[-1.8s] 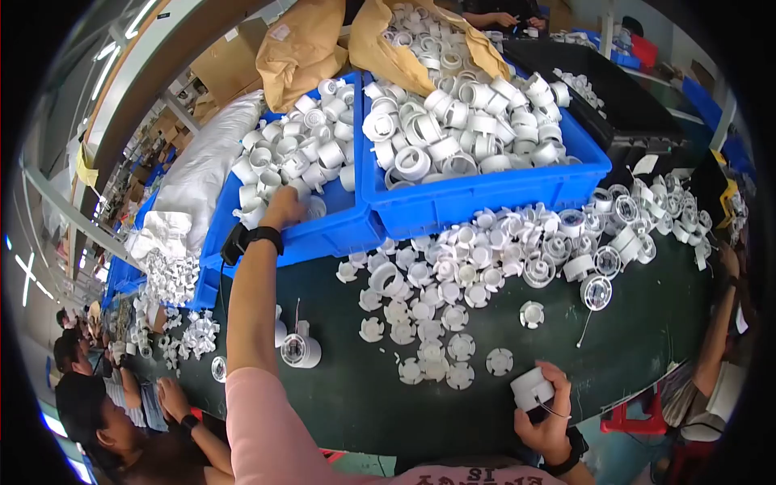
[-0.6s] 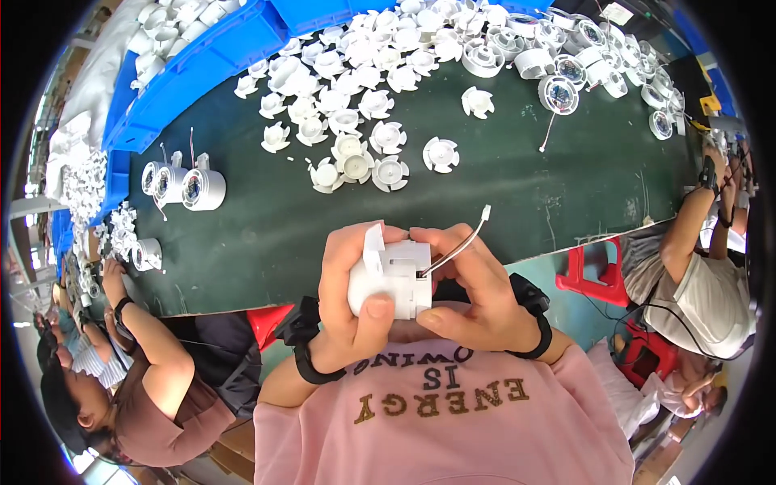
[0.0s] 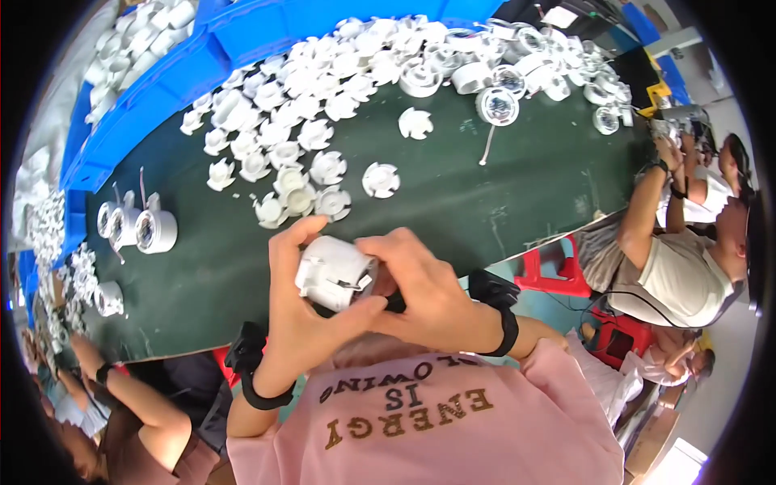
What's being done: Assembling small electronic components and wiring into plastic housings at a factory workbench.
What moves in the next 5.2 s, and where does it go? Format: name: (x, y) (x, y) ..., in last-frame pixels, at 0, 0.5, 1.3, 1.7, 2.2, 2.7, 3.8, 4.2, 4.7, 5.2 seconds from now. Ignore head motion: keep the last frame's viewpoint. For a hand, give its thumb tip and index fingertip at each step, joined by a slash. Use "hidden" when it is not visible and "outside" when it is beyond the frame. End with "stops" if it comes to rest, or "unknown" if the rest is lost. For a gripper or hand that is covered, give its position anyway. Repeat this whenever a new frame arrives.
white wired motor assembly: (355, 276) (187, 260) (167, 234) (152, 234) stops
white housing with hinge tab: (323, 269) (200, 259) (175, 232) (167, 235) stops
round wired motor module: (497, 105) (486, 115) (446, 107) (432, 107) (298, 254) (278, 294) (307, 290) (313, 306) (307, 285) (295, 225)
white fan impeller: (416, 124) (416, 124) (416, 124) (414, 114) (362, 190) (300, 294) hidden hidden hidden hidden
white plastic sleeve: hidden hidden hidden hidden hidden outside (342, 282) (346, 300) (342, 277) (296, 196)
left hand: (370, 294)/(327, 227) (173, 247)/(193, 244) (189, 232)/(149, 209) (180, 229)/(133, 204) (332, 271)/(297, 208) (263, 280)/(286, 247) (296, 275)/(312, 251) (302, 297)/(316, 259) (296, 272)/(316, 236) (273, 183)/(321, 173)
right hand: (361, 313)/(360, 243) (489, 121)/(489, 91) (452, 111)/(447, 82) (439, 110)/(430, 83) (370, 52)/(371, 35) outside (338, 300)/(327, 243) (346, 324)/(337, 254) (342, 295)/(336, 233) (342, 241)/(311, 184)

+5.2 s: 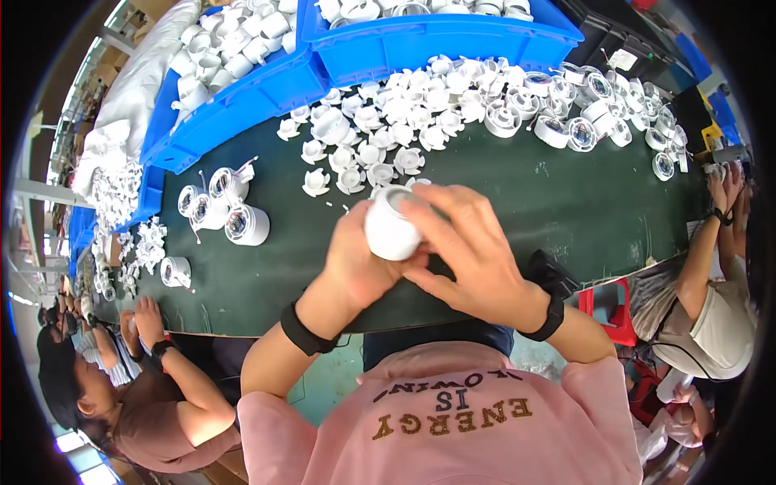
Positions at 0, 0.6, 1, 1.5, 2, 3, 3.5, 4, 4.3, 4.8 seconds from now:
round wired motor module: (390, 239) (527, 273) (523, 299) (517, 300) (484, 280) (440, 314) (361, 266) (277, 239) (269, 222) (269, 222)
white plastic sleeve: (394, 215) (515, 256) (519, 280) (511, 281) (453, 273) hidden hidden hidden hidden hidden
white housing with hinge tab: hidden hidden (203, 100) (244, 90) (407, 251) (411, 316) (371, 251) (288, 239) (285, 227) (285, 227)
round wired motor module: (581, 133) (581, 133) (581, 133) (581, 133) (581, 133) (581, 133) (581, 133) (549, 187) (483, 198) (486, 203)
white fan impeller: (418, 186) (418, 186) (418, 186) (418, 186) (418, 186) (418, 186) (418, 186) (418, 186) (418, 186) (446, 211)
left hand: (373, 201)/(416, 199) (215, 87)/(202, 85) (212, 106)/(195, 92) (245, 108)/(248, 82) (408, 269)/(432, 193) (423, 338)/(418, 283) (361, 259)/(357, 237) (272, 227)/(276, 225) (278, 260)/(269, 246) (376, 286)/(370, 265)
right hand: (428, 259)/(414, 208) (500, 294)/(528, 236) (499, 302)/(537, 265) (490, 313)/(528, 266) (472, 324)/(497, 231) (429, 352)/(441, 280) (496, 247)/(504, 204) (546, 196)/(553, 166) (485, 212)/(480, 171) (485, 216)/(481, 174)

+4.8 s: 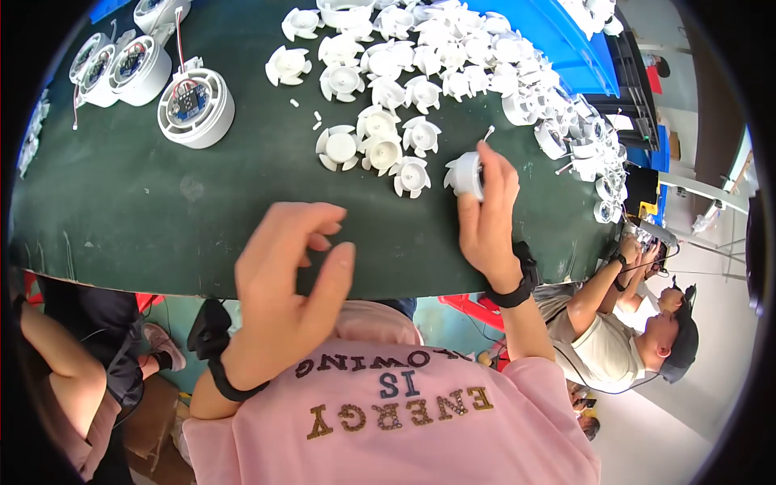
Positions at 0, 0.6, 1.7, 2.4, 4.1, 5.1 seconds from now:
round wired motor module: (470, 176) (330, 239) (398, 253) (410, 270) (483, 257) (495, 263)
white fan impeller: (455, 176) (354, 236) (420, 248) hidden hidden hidden
white plastic sleeve: hidden hidden (489, 188) (440, 273) (475, 276) (479, 279)
left hand: (340, 249)/(343, 217) (346, 256)/(346, 215) (389, 201)/(412, 217) (421, 235)/(417, 233) unknown
right hand: (467, 190)/(482, 146) (510, 56)/(523, 15) (487, 215)/(489, 204) (428, 302)/(445, 267) (436, 272)/(486, 246) (450, 278)/(493, 244)

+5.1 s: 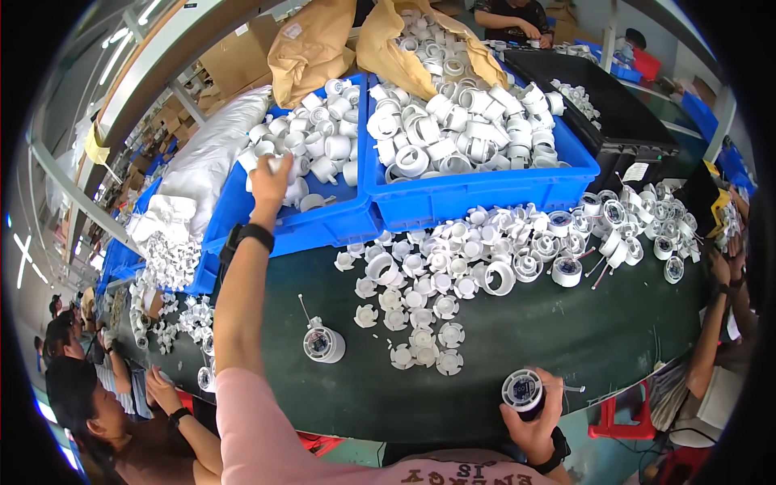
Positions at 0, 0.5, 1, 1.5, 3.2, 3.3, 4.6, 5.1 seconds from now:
round wired motor module: (523, 389) (469, 393) (476, 416) (457, 425) (313, 338) stops
white plastic sleeve: (527, 405) (451, 389) hidden hidden hidden hidden hidden hidden
white housing with hinge tab: (276, 166) (427, 393) (441, 412) (434, 420) (325, 346) stops
round wired motor module: hidden hidden hidden hidden (685, 222) (685, 221) (636, 375) (522, 385)
left hand: (291, 160)/(267, 157) (426, 377)/(435, 366) (432, 410)/(418, 376) (437, 436)/(440, 392) (429, 420)/(435, 411) (435, 417)/(440, 407) (565, 400)/(596, 372) (569, 396)/(597, 366)
right hand: (505, 409)/(532, 376) (453, 422)/(472, 356) (458, 440)/(472, 386) (448, 450)/(464, 396) (677, 213)/(692, 207) (681, 214)/(694, 208) (663, 379)/(666, 370) (540, 379)/(533, 373)

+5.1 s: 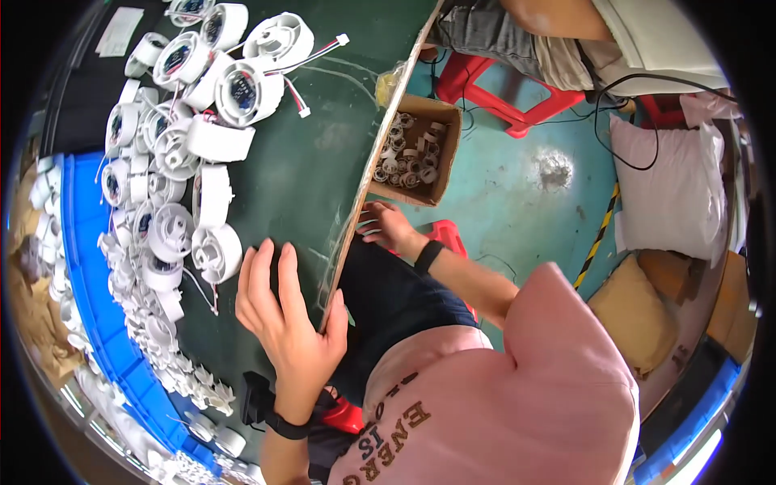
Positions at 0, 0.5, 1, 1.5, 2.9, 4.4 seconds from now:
cardboard box of parts: (412, 150) (447, 152) (409, 179) (441, 181) stops
bunch of wired motor modules: (228, 85) (228, 85) (228, 85) (228, 85) (357, 105) hidden
left hand: (328, 296)/(287, 248) (339, 305)/(294, 263) (336, 300)/(284, 260) (332, 314)/(259, 285) (370, 200)/(272, 109) (314, 383)/(271, 362)
right hand: (371, 200)/(361, 203) (403, 205)/(401, 195) (453, 194)/(455, 189) (421, 176)/(415, 173) (384, 17)/(369, 1) unknown

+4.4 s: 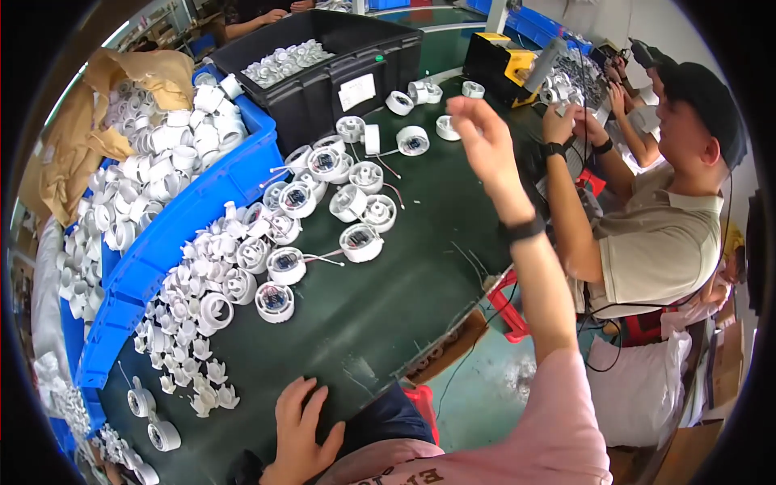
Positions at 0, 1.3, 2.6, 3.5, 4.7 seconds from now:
round wired motor module: hidden (470, 171) (470, 171) (403, 299) (348, 300)
left hand: (340, 425)/(329, 391) (329, 426)/(313, 388) (317, 439)/(297, 412) (240, 385)/(210, 358) (242, 440)/(225, 419)
right hand: (461, 122)/(457, 111) (427, 109)/(427, 106) (342, 200)/(343, 188) (300, 383)/(293, 347) (245, 383)/(229, 353)

